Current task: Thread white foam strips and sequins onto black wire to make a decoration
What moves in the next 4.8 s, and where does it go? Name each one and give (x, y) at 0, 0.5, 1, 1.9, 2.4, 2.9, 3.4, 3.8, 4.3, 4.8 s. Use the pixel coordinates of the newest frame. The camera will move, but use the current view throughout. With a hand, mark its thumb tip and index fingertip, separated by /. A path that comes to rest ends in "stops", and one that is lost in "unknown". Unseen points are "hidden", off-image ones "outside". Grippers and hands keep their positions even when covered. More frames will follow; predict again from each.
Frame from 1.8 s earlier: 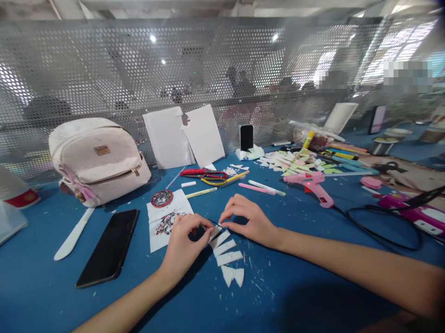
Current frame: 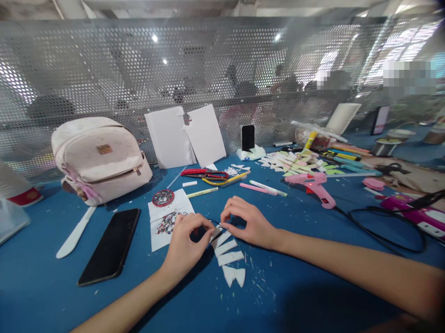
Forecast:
right hand: (224, 223)/(225, 225) (226, 220)/(225, 223) (224, 224)/(222, 225) (226, 223)/(225, 224) (226, 210)/(225, 214) (227, 207)/(231, 217) (226, 206)/(226, 211) (226, 209)/(225, 214) (225, 212)/(224, 210) (225, 214)/(222, 210)

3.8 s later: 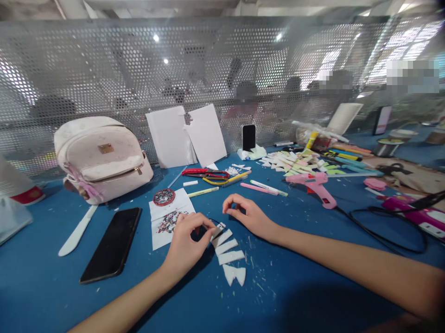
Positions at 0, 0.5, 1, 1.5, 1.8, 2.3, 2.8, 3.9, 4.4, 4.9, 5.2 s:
right hand: (227, 209)/(226, 213) (226, 211)/(225, 209) (226, 213)/(222, 210) (225, 214)/(221, 217) (224, 216)/(226, 218) (224, 218)/(233, 218) (223, 212)/(227, 216) (224, 212)/(227, 215) (224, 216)/(230, 219) (224, 214)/(223, 215) (225, 211)/(221, 212)

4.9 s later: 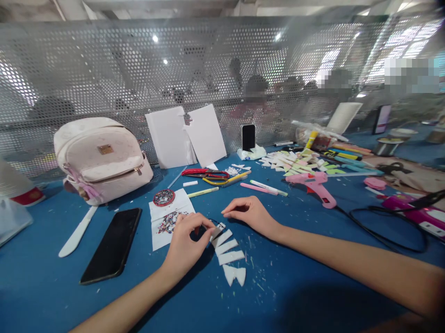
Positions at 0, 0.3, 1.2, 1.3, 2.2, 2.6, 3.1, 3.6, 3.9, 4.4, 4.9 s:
right hand: (224, 214)/(223, 215) (225, 211)/(221, 212) (224, 211)/(220, 213) (225, 211)/(220, 211) (223, 229)/(221, 222) (222, 226)/(222, 226) (222, 224)/(222, 223) (224, 222)/(223, 223) (224, 220)/(224, 221) stops

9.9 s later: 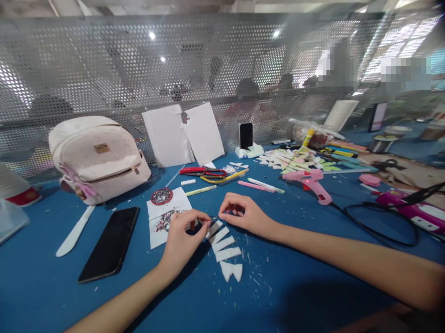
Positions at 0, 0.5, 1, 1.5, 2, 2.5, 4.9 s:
right hand: (220, 215)/(223, 218) (221, 215)/(222, 217) (222, 217)/(222, 217) (219, 222)/(214, 215) (216, 224)/(215, 217) (219, 220)/(219, 218) (219, 213)/(220, 215)

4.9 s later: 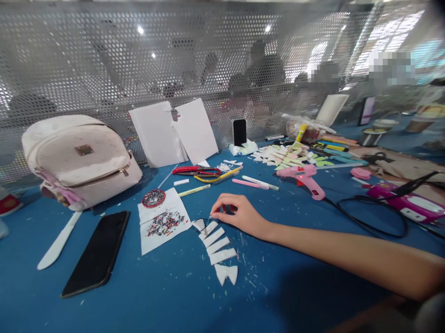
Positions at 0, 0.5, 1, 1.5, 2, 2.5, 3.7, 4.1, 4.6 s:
right hand: (212, 214)/(213, 216) (212, 215)/(213, 217) (212, 217)/(213, 219) (212, 220)/(214, 222) (213, 219)/(214, 221) (213, 221)/(213, 222) (211, 229)/(211, 223) (210, 232)/(210, 226) (212, 222)/(212, 222)

